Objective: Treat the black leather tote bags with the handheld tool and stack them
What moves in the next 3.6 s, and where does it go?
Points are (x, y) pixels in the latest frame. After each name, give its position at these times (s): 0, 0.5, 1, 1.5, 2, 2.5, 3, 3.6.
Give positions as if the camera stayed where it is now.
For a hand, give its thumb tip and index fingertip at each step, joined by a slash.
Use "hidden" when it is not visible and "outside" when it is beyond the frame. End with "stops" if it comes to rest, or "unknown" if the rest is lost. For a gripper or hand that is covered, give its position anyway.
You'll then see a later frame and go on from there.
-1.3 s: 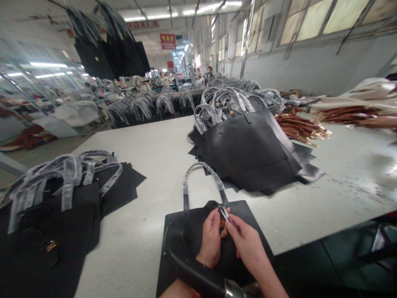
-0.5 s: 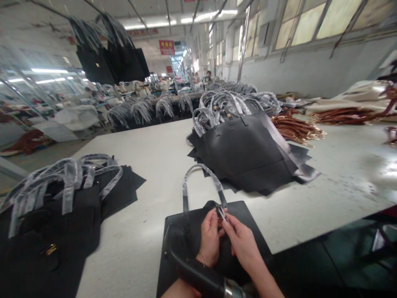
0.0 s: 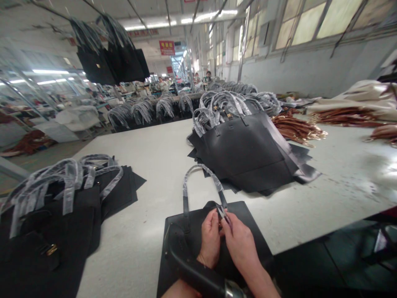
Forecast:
small thread snips: (223, 215) (228, 214) (226, 214) (224, 210) (228, 214) (229, 217) (233, 218) (227, 215)
left hand: (218, 212)/(223, 210) (217, 211)/(224, 210) (218, 212)/(224, 210) (218, 211)/(226, 213) (220, 212)/(227, 211) (226, 217)/(231, 214) stops
right hand: (226, 219)/(222, 216) (231, 216)/(226, 212) (228, 221)/(224, 214) (231, 215)/(226, 207) (230, 219)/(225, 214) (233, 222)/(231, 218) (236, 223)/(234, 219) (234, 220)/(233, 222)

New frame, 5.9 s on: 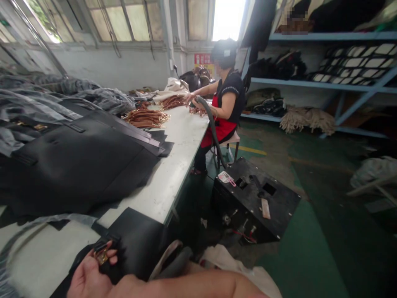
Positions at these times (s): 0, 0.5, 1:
black leather tote panel with buckle strap: (121, 252) outside outside
left hand: (97, 252)/(104, 247) (105, 258)/(108, 259) (96, 270)/(102, 257)

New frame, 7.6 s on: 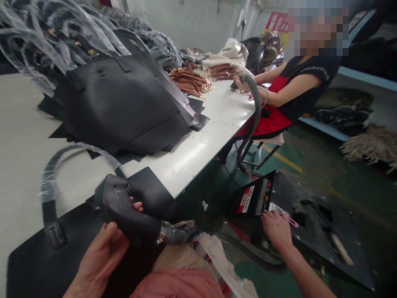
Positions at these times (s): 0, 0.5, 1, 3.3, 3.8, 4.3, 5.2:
black leather tote panel with buckle strap: (90, 244) (83, 269) (95, 249) (88, 265) hidden (98, 272) (95, 266)
black handheld hot-air tool with hose: (131, 215) (128, 226) (196, 181) (61, 278) hidden hidden (78, 218)
left hand: (118, 216)/(127, 203) (119, 222)/(132, 206) (117, 210)/(115, 192) outside/(23, 262) unknown
right hand: (262, 217)/(260, 218) (135, 255)/(130, 217) (190, 196)/(196, 175) outside/(96, 255) unknown

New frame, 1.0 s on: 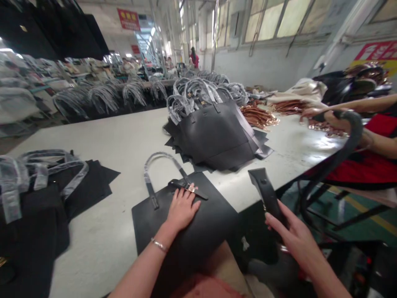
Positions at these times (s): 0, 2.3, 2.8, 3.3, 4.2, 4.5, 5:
black leather tote panel with buckle strap: (183, 223) (194, 228) (95, 271) (185, 240) (183, 235) stops
black handheld hot-air tool with hose: (271, 203) (188, 226) hidden hidden (198, 196) (192, 208) (182, 205)
left hand: (199, 202)/(199, 189) (157, 214)/(165, 209) (63, 178)/(85, 176) (182, 221)/(183, 208) (184, 222)/(185, 214) (185, 226)/(185, 227) (191, 239)/(189, 239)
right hand: (267, 213)/(268, 199) (198, 250)/(198, 224) unknown

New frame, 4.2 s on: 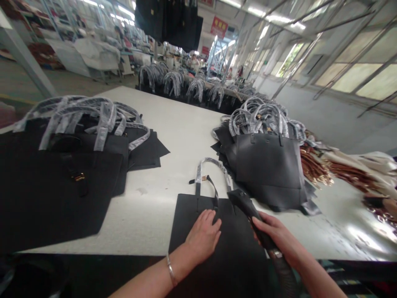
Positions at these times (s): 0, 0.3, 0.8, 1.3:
black handheld hot-air tool with hose: (254, 219) (244, 228) (238, 220) (224, 210)
left hand: (219, 232)/(221, 224) (218, 236)/(217, 237) (220, 252)/(217, 250) (221, 251)/(217, 250)
right hand: (251, 219)/(251, 225) (245, 230)/(245, 237) (237, 224)/(231, 222) (224, 208)/(220, 201)

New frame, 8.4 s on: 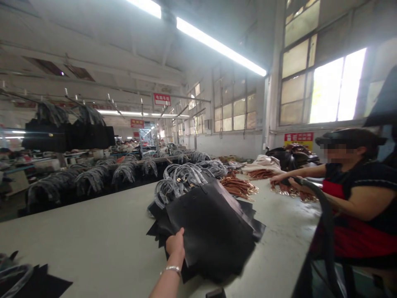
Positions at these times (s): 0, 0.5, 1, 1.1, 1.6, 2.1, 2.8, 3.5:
black handheld hot-air tool with hose: hidden hidden outside outside outside outside outside (189, 283)
bunch of black leather tote panels: (211, 228) (194, 266) outside outside outside outside stops
left hand: (182, 228)/(181, 236) (153, 266)/(152, 270) outside outside outside outside outside unknown

